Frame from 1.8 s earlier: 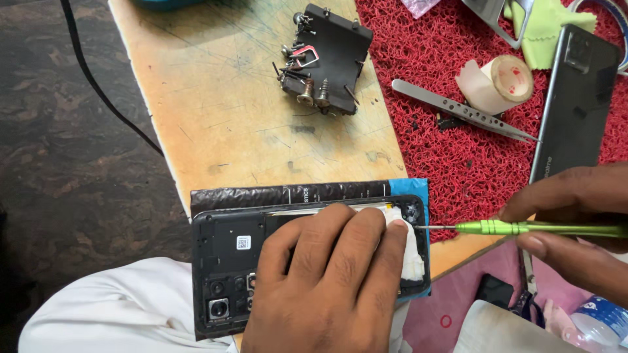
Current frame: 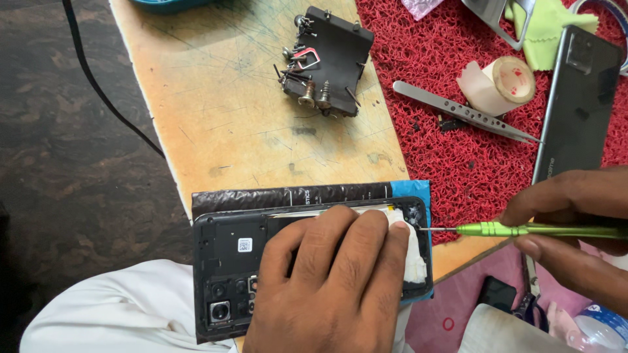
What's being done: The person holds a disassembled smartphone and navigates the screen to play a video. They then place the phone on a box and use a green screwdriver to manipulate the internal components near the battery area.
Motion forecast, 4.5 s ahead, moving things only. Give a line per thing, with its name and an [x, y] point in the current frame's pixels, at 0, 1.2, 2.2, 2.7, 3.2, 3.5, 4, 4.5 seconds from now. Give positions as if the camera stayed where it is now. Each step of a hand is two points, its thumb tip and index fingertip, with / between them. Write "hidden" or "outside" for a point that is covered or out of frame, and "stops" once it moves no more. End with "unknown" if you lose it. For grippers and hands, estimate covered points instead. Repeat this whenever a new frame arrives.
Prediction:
green screwdriver: [535, 230] [523, 207] [514, 211] [515, 208] [522, 212] [526, 214] [539, 210] [534, 206]
right hand: [524, 244]/[516, 217] [538, 215]/[529, 201] [529, 212]/[508, 205] [531, 209]/[515, 204] [521, 223]/[515, 207] [522, 225]/[516, 206] [534, 224]/[536, 197] [528, 221]/[530, 194]

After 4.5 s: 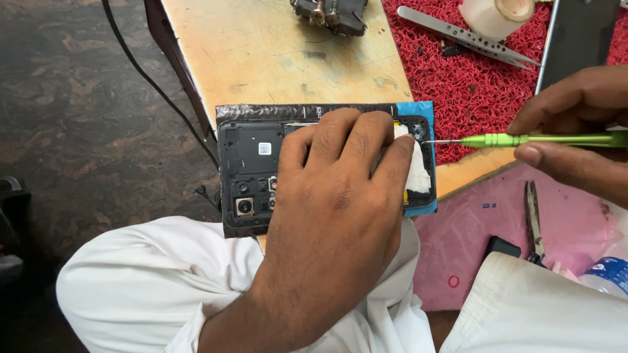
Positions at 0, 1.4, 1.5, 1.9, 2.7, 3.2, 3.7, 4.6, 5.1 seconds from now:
green screwdriver: [526, 140] [525, 141] [523, 139] [523, 136] [505, 120] [505, 120] [503, 125] [478, 144] [461, 169]
left hand: [387, 187]/[402, 139] [388, 196]/[410, 141] [388, 195]/[410, 139] [392, 192]/[413, 139] [384, 187]/[404, 136] [383, 184]/[405, 133] [386, 188]/[407, 135] [401, 182]/[406, 132] [403, 172]/[409, 138]
right hand: [521, 154]/[522, 131] [521, 156]/[518, 132] [522, 156]/[514, 133] [510, 142]/[500, 128] [484, 146]/[482, 117] [495, 146]/[489, 118] [497, 143]/[490, 123] [478, 166]/[467, 145] [485, 189]/[485, 182]

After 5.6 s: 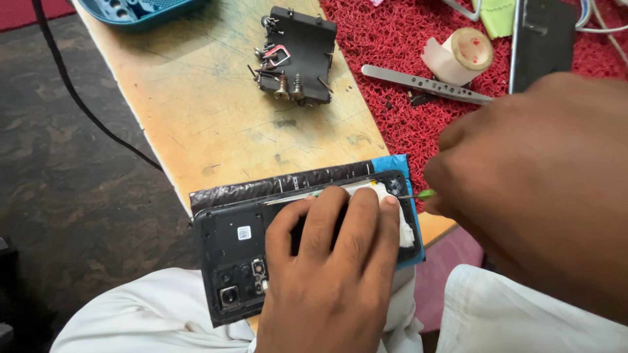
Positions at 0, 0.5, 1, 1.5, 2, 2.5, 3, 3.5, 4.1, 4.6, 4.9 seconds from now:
green screwdriver: [427, 195] [439, 198] [454, 204] [468, 209] [496, 214] [481, 232] [483, 241] [492, 224] [429, 124] [360, 103] [318, 90]
left hand: [383, 253]/[383, 200] [384, 257]/[385, 204] [384, 247]/[386, 205] [384, 240]/[387, 211] [380, 233]/[386, 221] [374, 241]/[380, 228] [389, 264]/[363, 256] [375, 268]/[364, 259] [380, 254]/[365, 249] [389, 270]/[366, 259] [386, 262]/[365, 254]
right hand: [465, 223]/[485, 209] [457, 224]/[469, 207] [475, 238]/[448, 208] [452, 225]/[448, 197] [487, 238]/[479, 206] [475, 245]/[458, 215] [480, 264]/[457, 230] [484, 242]/[463, 217] [417, 140]/[414, 108] [339, 120]/[320, 96] [345, 114]/[343, 102]

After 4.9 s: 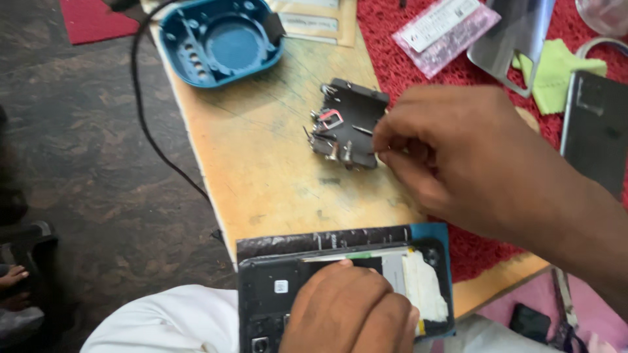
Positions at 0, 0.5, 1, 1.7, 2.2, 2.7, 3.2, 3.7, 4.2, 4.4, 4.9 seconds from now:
green screwdriver: [367, 131] [430, 149] stops
left hand: [419, 311]/[401, 304] [415, 311]/[403, 304] [425, 305]/[413, 288] [429, 310]/[416, 290] [423, 300]/[418, 291] [428, 303]/[419, 287] [425, 305]/[411, 291] stops
right hand: [392, 158]/[391, 146] [492, 183]/[481, 170] [477, 282]/[469, 261] [461, 281]/[452, 262] [448, 278]/[448, 263] [451, 277]/[444, 255] [464, 275]/[452, 256] [452, 284]/[448, 259] [447, 282]/[444, 263] [452, 278]/[444, 270] [465, 278]/[450, 262]

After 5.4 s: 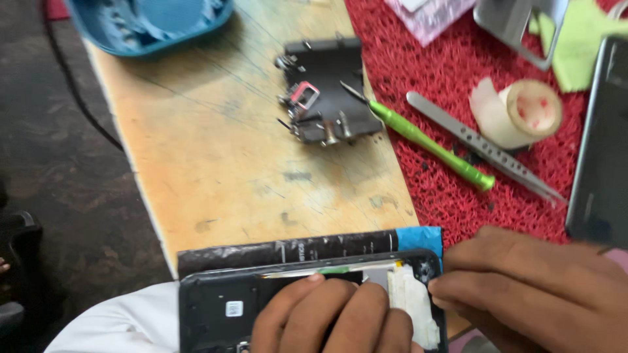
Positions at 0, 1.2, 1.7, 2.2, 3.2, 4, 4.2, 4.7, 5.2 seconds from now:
left hand: [407, 321]/[395, 312] [399, 336]/[395, 337] [393, 331]/[393, 337] [399, 325]/[398, 335] outside/[404, 320] [440, 351]/[407, 317] [435, 352]/[410, 316] outside/[410, 312] outside/[409, 312]
right hand: [446, 299]/[444, 277] [423, 156]/[423, 127] [408, 159]/[417, 113] [437, 161]/[448, 134] [391, 148]/[397, 119] [462, 211]/[455, 197] [484, 275]/[473, 260] [483, 293]/[478, 268] [489, 290]/[472, 264]

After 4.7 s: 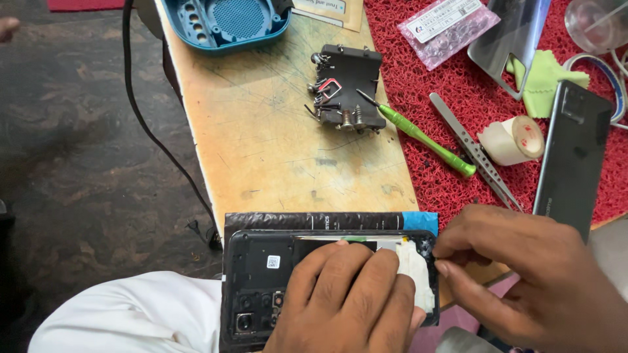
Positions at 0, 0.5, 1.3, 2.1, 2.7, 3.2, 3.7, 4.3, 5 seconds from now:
green screwdriver: [420, 134] [420, 134] [420, 134] [420, 134] [420, 134] [420, 134] [420, 134] [492, 134] [551, 144]
black magnetic holder with screws: [348, 88] [348, 88] [348, 88] [348, 88] [348, 88] [348, 88] [348, 88] [348, 88] [418, 108]
left hand: [415, 316]/[400, 281] [413, 315]/[399, 281] [416, 310]/[396, 274] [415, 307]/[397, 272] [414, 308]/[395, 273] [414, 306]/[397, 271] [412, 308]/[397, 272] [408, 309]/[393, 270] [413, 300]/[403, 272]
right hand: [453, 276]/[449, 256] [458, 272]/[445, 251] [439, 270]/[436, 246] [440, 265]/[442, 257] [447, 261]/[436, 247] [450, 268]/[433, 248] [430, 184]/[442, 162] [511, 136]/[518, 124] [544, 153]/[557, 129]

